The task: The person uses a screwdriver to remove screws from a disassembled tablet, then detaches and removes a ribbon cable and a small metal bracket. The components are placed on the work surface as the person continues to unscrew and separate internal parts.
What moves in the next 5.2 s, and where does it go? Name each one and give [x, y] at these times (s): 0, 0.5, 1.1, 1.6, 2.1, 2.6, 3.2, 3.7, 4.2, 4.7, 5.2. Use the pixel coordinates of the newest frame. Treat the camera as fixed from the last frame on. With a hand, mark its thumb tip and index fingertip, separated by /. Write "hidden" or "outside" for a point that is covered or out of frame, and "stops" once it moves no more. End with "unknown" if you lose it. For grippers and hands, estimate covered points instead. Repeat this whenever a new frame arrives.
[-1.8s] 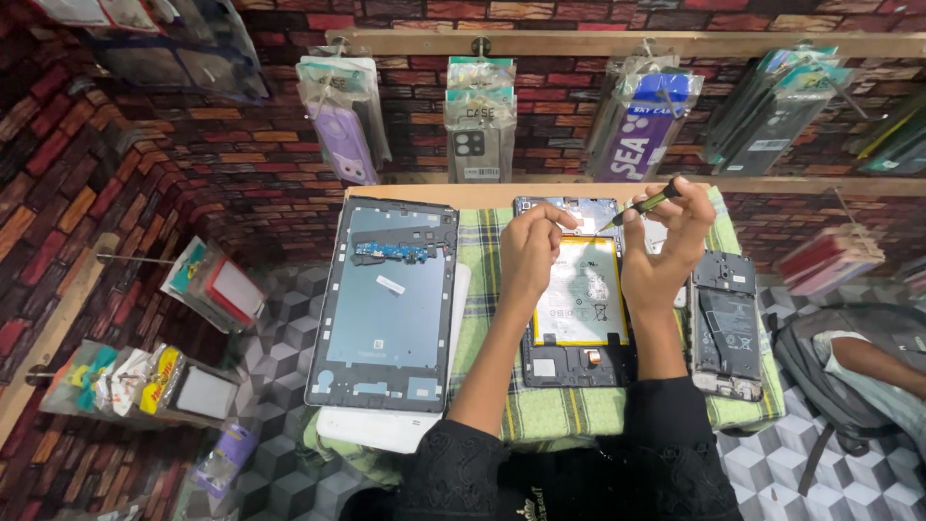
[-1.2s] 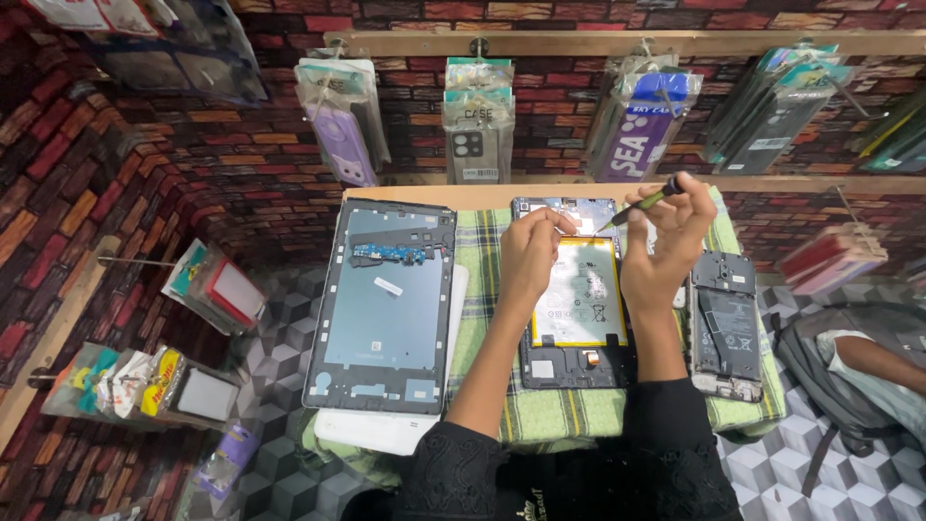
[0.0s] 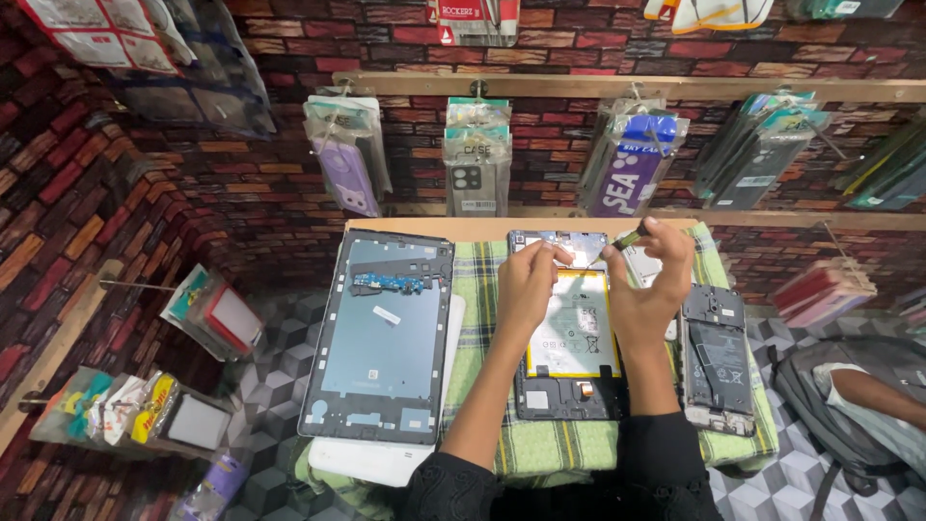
black and green precision screwdriver: [625, 243] [633, 244] [642, 240] [631, 242] [634, 241] [634, 240] [644, 248] [693, 244] [683, 241] [652, 231] [646, 231]
left hand: [547, 248]/[569, 264] [548, 248]/[569, 264] [549, 248]/[570, 263] [551, 248]/[571, 263] [551, 248]/[573, 263] [553, 247]/[574, 263] [551, 238]/[571, 258] [614, 338]/[606, 324] [569, 320]/[556, 323] [395, 341]/[393, 347] [400, 357]/[396, 350]
right hand: [612, 250]/[651, 224] [624, 249]/[663, 220] [625, 248]/[675, 220] [617, 249]/[659, 218] [625, 249]/[666, 223] [621, 245]/[662, 218] [635, 255]/[700, 236] [687, 247]/[768, 245] [671, 244]/[739, 235] [642, 236]/[688, 220] [638, 236]/[682, 217]

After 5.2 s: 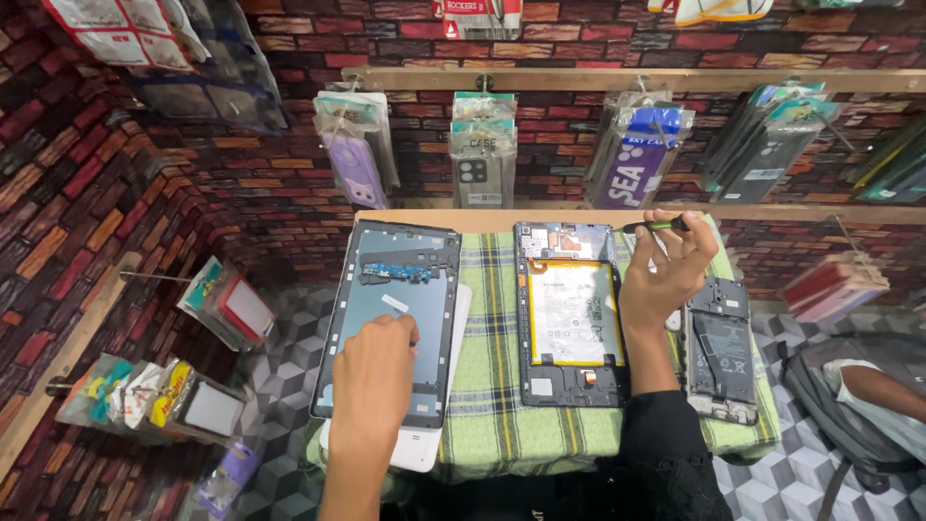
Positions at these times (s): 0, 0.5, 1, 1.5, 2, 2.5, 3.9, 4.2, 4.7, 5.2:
left hand: [410, 347]/[407, 340] [577, 246]/[570, 247] [560, 248]/[559, 237] [563, 248]/[560, 239] [560, 247]/[556, 241] [560, 249]/[556, 241] [562, 249]/[557, 239] [561, 248]/[558, 239] [564, 248]/[560, 240] [582, 242]/[578, 225]
right hand: [644, 230]/[686, 211] [630, 222]/[677, 198] [635, 227]/[676, 206] [640, 228]/[685, 207] [634, 229]/[682, 209] [636, 228]/[682, 214] [644, 235]/[683, 217] [643, 230]/[685, 218] [637, 228]/[682, 208] [638, 234]/[712, 214]

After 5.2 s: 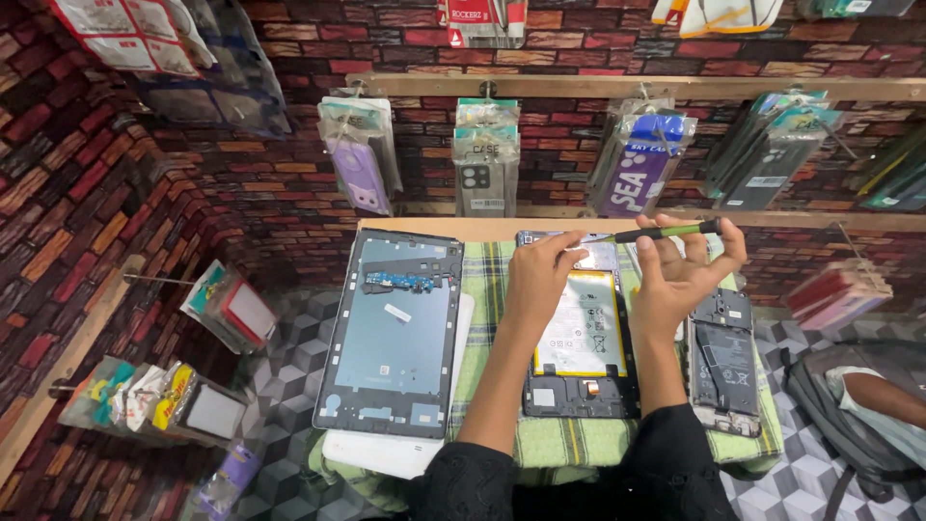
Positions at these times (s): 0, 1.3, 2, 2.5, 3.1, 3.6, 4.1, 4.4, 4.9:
black and green precision screwdriver: [657, 232] [620, 232] [623, 232] [618, 221] [627, 232] stops
left hand: [586, 250]/[582, 232] [441, 316]/[438, 305] [548, 256]/[554, 233] [552, 260]/[553, 231] [552, 264]/[556, 232] stops
right hand: [641, 241]/[715, 222] [607, 241]/[652, 224] [611, 240]/[660, 215] [609, 228]/[650, 200] [620, 237]/[660, 219] stops

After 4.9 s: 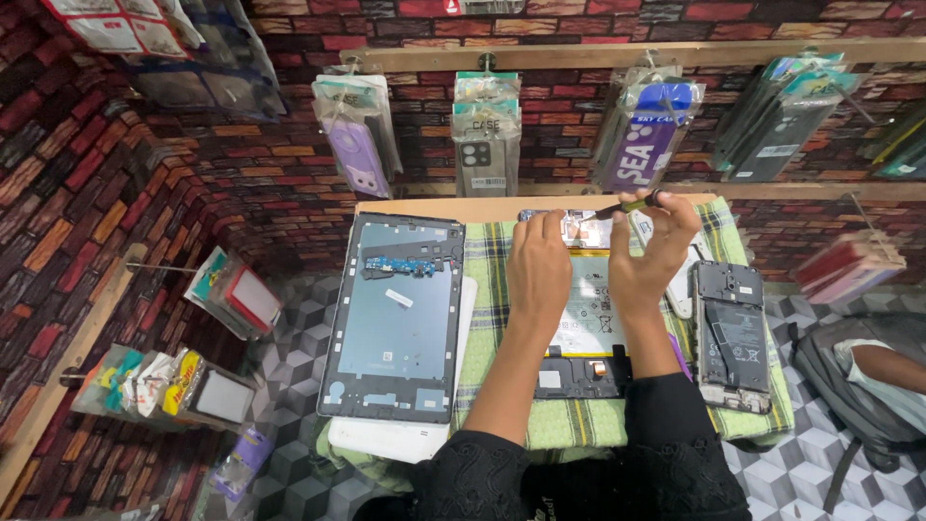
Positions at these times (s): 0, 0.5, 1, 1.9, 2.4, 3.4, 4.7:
black and green precision screwdriver: [624, 207] [637, 208] [630, 200] [616, 204] [620, 199] [601, 192] [606, 193]
left hand: [556, 237]/[559, 211] [561, 235]/[564, 209] [547, 222]/[547, 213] [538, 215]/[544, 205] [541, 217]/[550, 203] [536, 215]/[547, 209] [478, 296]/[512, 259]
right hand: [617, 212]/[660, 189] [626, 209]/[686, 192] [614, 197]/[677, 181] [601, 201]/[657, 177] [604, 196]/[657, 172] [593, 191]/[632, 160] [597, 200]/[640, 167]

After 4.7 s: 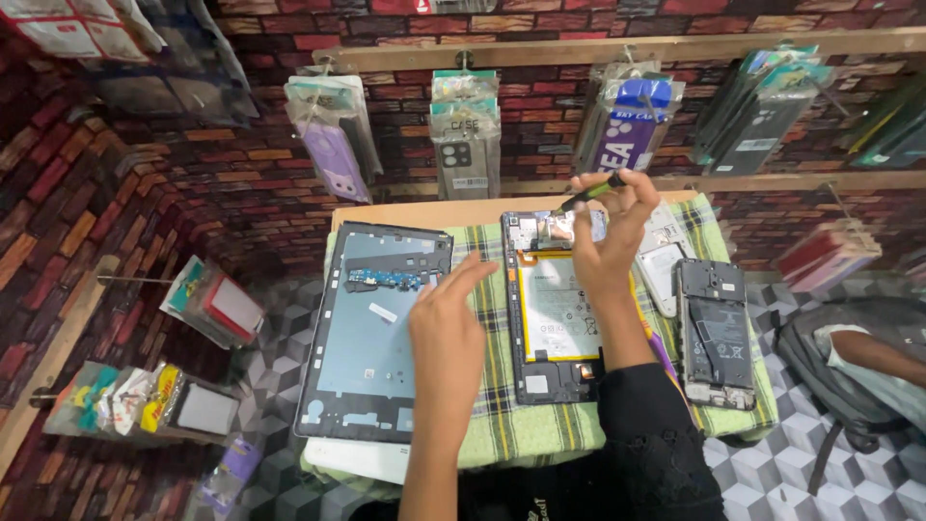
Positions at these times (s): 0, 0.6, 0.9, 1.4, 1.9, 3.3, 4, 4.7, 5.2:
left hand: [460, 302]/[494, 263] [431, 338]/[434, 286] [528, 216]/[536, 189] [512, 216]/[523, 202] [524, 222]/[523, 201] [523, 223]/[527, 201] [536, 213]/[538, 205] [399, 306]/[400, 287] [442, 301]/[438, 279]
right hand: [579, 201]/[621, 167] [569, 200]/[615, 172] [569, 203]/[616, 169] [576, 205]/[615, 167] [574, 204]/[618, 169] [575, 202]/[615, 166] [592, 197]/[656, 166] [573, 203]/[614, 167] [563, 195]/[601, 159]

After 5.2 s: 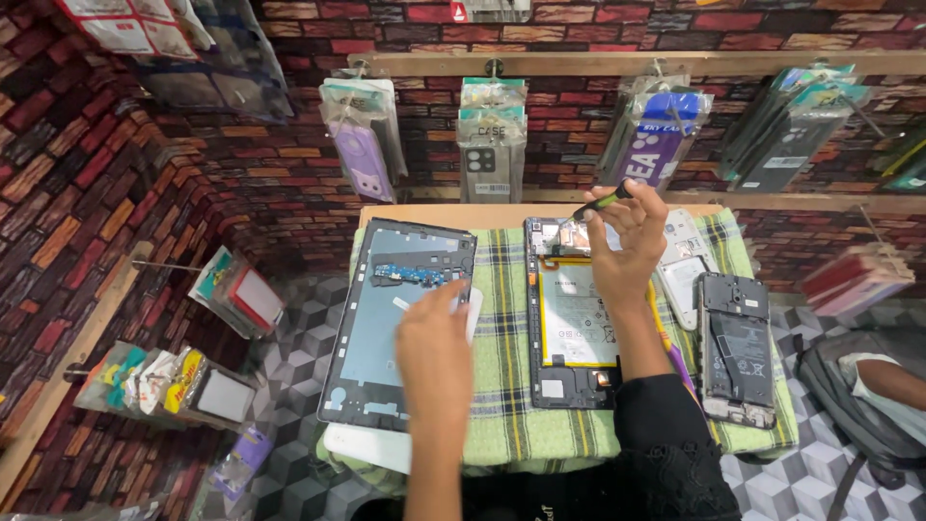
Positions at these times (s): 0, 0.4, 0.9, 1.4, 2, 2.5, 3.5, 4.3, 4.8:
left hand: [462, 304]/[459, 282] [536, 221]/[542, 208] [526, 228]/[529, 217] stops

